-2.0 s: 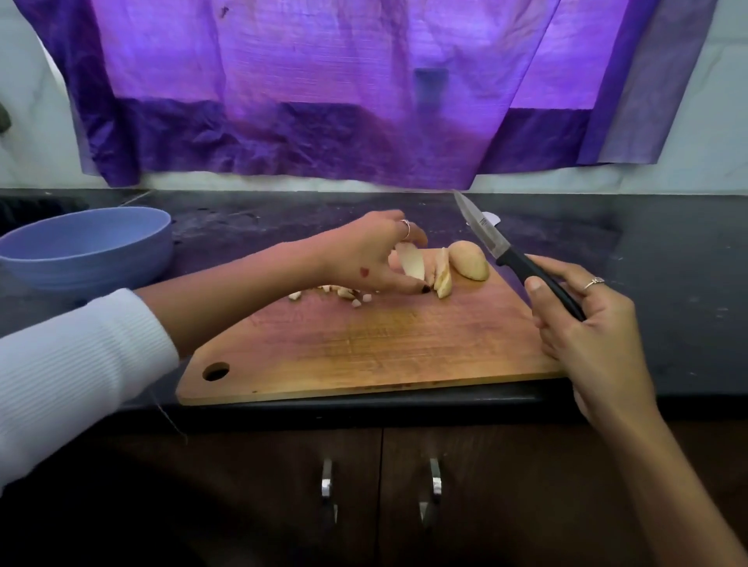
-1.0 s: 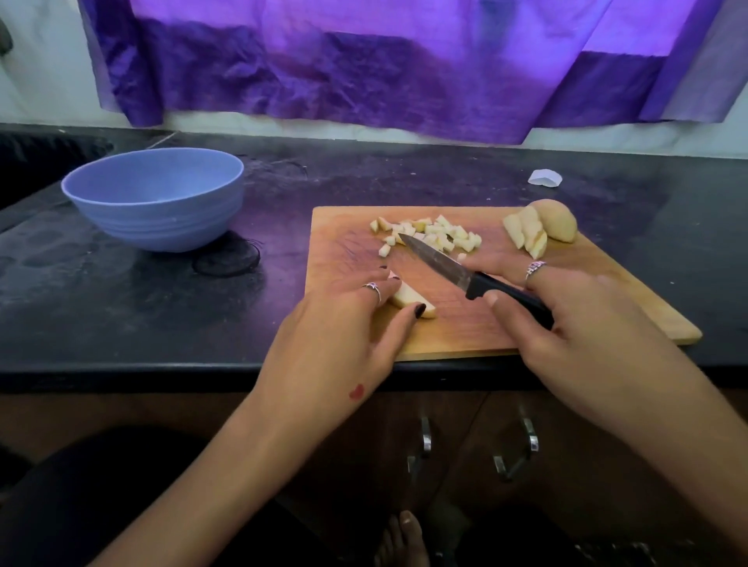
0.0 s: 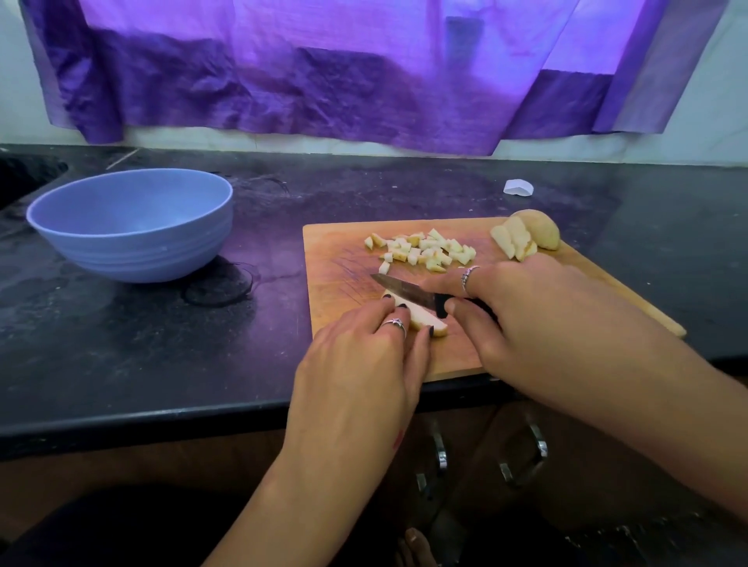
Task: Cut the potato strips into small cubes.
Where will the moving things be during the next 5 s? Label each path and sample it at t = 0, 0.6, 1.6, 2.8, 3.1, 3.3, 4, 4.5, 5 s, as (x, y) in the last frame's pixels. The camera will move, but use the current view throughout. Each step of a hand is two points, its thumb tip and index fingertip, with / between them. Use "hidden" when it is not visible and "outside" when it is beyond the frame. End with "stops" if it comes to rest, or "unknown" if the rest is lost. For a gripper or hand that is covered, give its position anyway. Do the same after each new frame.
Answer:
black-handled paring knife: (439, 304) (463, 327) (466, 344) (468, 341) (467, 334) (501, 321) (443, 319) (452, 323) (432, 321)
pale potato slice: (418, 314) (431, 329) (427, 331) (419, 324) (420, 321) (417, 323) (397, 311) (390, 310) (389, 316)
left hand: (426, 331)/(412, 334) (423, 301)/(415, 301) (415, 317)/(416, 316) (412, 333)/(413, 334) (411, 328)/(414, 328) (404, 312)/(422, 293) (394, 306)/(383, 305) (393, 306)/(379, 308) (391, 311)/(378, 322)
right hand: (438, 286)/(432, 290) (461, 323)/(442, 317) (469, 365)/(444, 326) (462, 333)/(440, 337) (467, 326)/(436, 298) (504, 320)/(473, 295) (444, 308)/(416, 288) (456, 319)/(418, 284) (427, 309)/(391, 275)

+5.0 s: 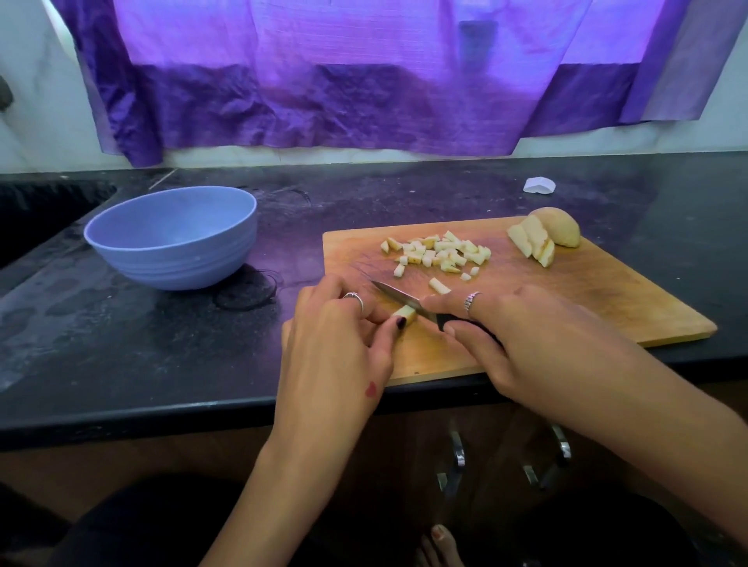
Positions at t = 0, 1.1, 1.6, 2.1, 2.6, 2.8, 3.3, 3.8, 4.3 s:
black-handled paring knife: (441, 319) (460, 344) (428, 325) (458, 331) (423, 332) (449, 353) (419, 340) (478, 321) (591, 288)
pale potato slice: (402, 316) (399, 320) (396, 319) (396, 322) (391, 323) (392, 322) (388, 324) (411, 319) hidden
left hand: (404, 311)/(392, 322) (391, 320)/(384, 331) (392, 320)/(390, 325) (392, 320)/(390, 319) (385, 320)/(385, 324) (387, 318)/(380, 326) (385, 320)/(385, 325) (397, 313)/(393, 315) (522, 289)/(474, 294)
right hand: (435, 308)/(401, 276) (458, 336)/(419, 289) (423, 317)/(393, 279) (455, 335)/(417, 289) (419, 327)/(390, 286) (442, 353)/(414, 279) (415, 340)/(394, 306) (481, 340)/(447, 320) (596, 312)/(562, 273)

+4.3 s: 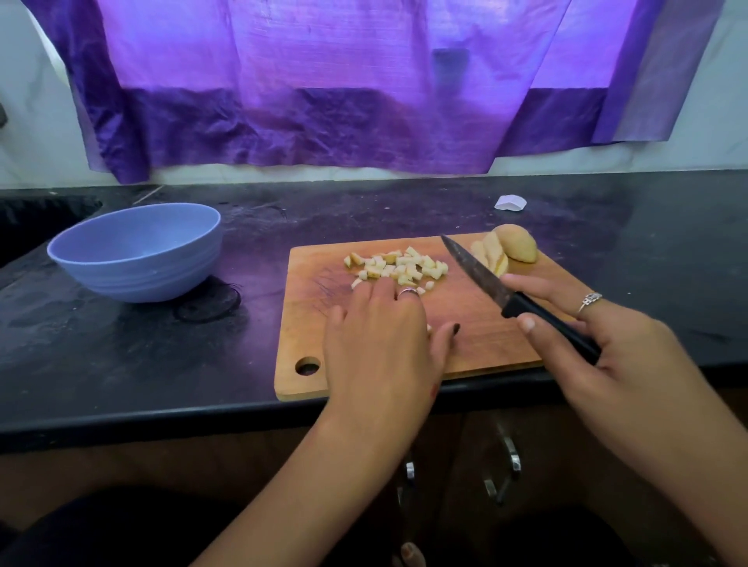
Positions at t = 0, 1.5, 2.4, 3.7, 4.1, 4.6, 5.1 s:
black-handled paring knife: (511, 302) (486, 337) (478, 339) (456, 335) (483, 338) (457, 338) (472, 346)
left hand: (459, 302)/(418, 307) (417, 342)/(400, 349) (420, 337)/(402, 345) (422, 331)/(402, 347) (419, 329)/(401, 344) (419, 327)/(402, 344) (413, 333)/(408, 342)
right hand: (515, 324)/(487, 287) (493, 348)/(464, 318) (488, 344)/(460, 320) (458, 341)/(455, 334) (494, 343)/(491, 339) (466, 346)/(459, 335) (485, 349)/(473, 341)

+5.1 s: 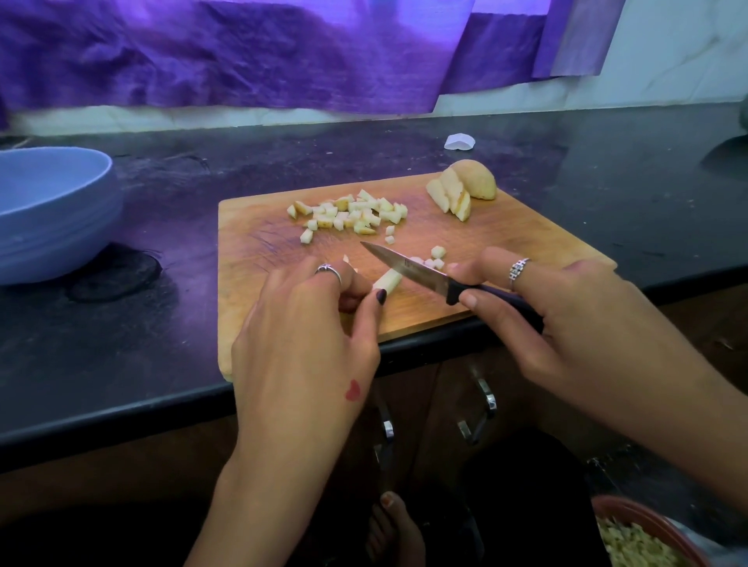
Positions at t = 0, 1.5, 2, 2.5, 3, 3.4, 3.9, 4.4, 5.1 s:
black-handled paring knife: (451, 289) (465, 277) (432, 284) (454, 291) (464, 289) (439, 289) (459, 290) (428, 292) (459, 293)
left hand: (382, 282)/(377, 293) (398, 272)/(385, 284) (399, 272)/(388, 281) (398, 271)/(383, 285) (397, 267)/(380, 282) (393, 271)/(385, 281) (392, 270)/(378, 285) (385, 270)/(385, 283) (385, 271)/(379, 277)
right hand: (467, 289)/(450, 283) (475, 282)/(464, 281) (443, 280)/(436, 287) (469, 299)/(451, 287) (482, 299)/(457, 290) (453, 295)/(437, 289) (482, 296)/(452, 281) (442, 295)/(436, 300) (478, 294)/(455, 283)

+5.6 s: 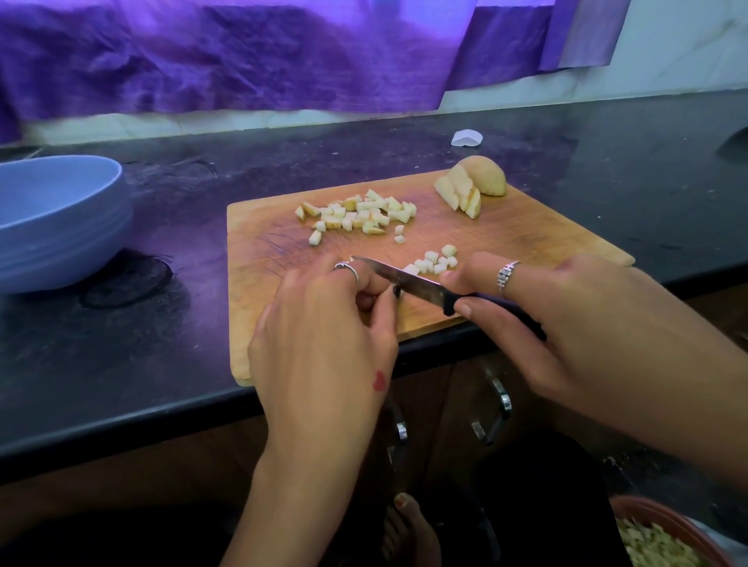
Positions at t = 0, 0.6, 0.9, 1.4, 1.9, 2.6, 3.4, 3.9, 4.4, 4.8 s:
black-handled paring knife: (446, 299) (441, 305) (497, 320) (523, 236) (480, 199) (429, 218) (434, 197) (485, 185) (539, 160) (532, 169)
small bunch of potato cubes: (432, 262) (432, 262) (432, 262) (441, 248) (418, 219) (419, 216) (419, 214) (420, 205) stops
left hand: (393, 276)/(391, 291) (388, 278)/(388, 296) (383, 266)/(377, 276) (310, 183)/(297, 188) (282, 240)/(283, 220) (237, 232)/(262, 209) (247, 234)/(274, 220) (265, 231)/(277, 208) (425, 184)/(455, 174) (443, 186)/(449, 186)
right hand: (463, 308)/(451, 306) (438, 301)/(430, 277) (501, 322)/(468, 287) (542, 230)/(527, 211) (499, 187)/(483, 180) (442, 208)/(438, 199) (449, 183)/(441, 180) (503, 176)/(497, 170) (555, 158)/(543, 168) (554, 165)/(542, 178)

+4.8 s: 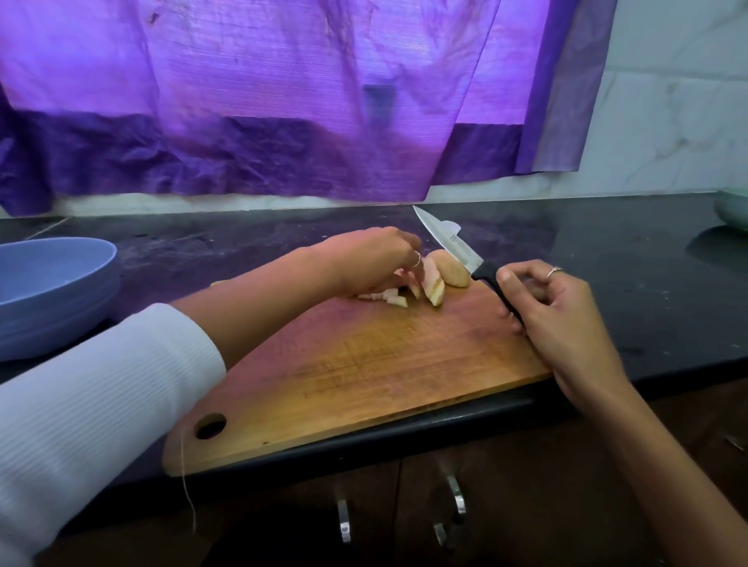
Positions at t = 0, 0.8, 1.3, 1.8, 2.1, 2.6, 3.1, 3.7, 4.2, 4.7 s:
black-handled paring knife: (482, 270) (449, 283) (355, 334) (350, 362) (335, 351) (362, 380) (330, 347) (335, 367) (324, 364) (352, 387)
potato wedge with skin: (413, 284) (319, 367) (306, 366) (306, 355) (294, 357) stops
left hand: (409, 277)/(417, 276) (305, 364)/(314, 354) (298, 352)/(308, 330) (308, 355)/(289, 356) (300, 359)/(292, 357) (300, 358)/(282, 368) (302, 357)/(285, 369) (301, 356)/(283, 364) stops
right hand: (500, 269)/(490, 278) (455, 301)/(462, 283) (356, 352)/(345, 314) (354, 381)/(380, 407) (327, 353)/(320, 332) (364, 394)/(338, 369) (333, 356)/(315, 331) (333, 376)/(310, 352) (322, 368)/(305, 344) (357, 391)/(334, 363)

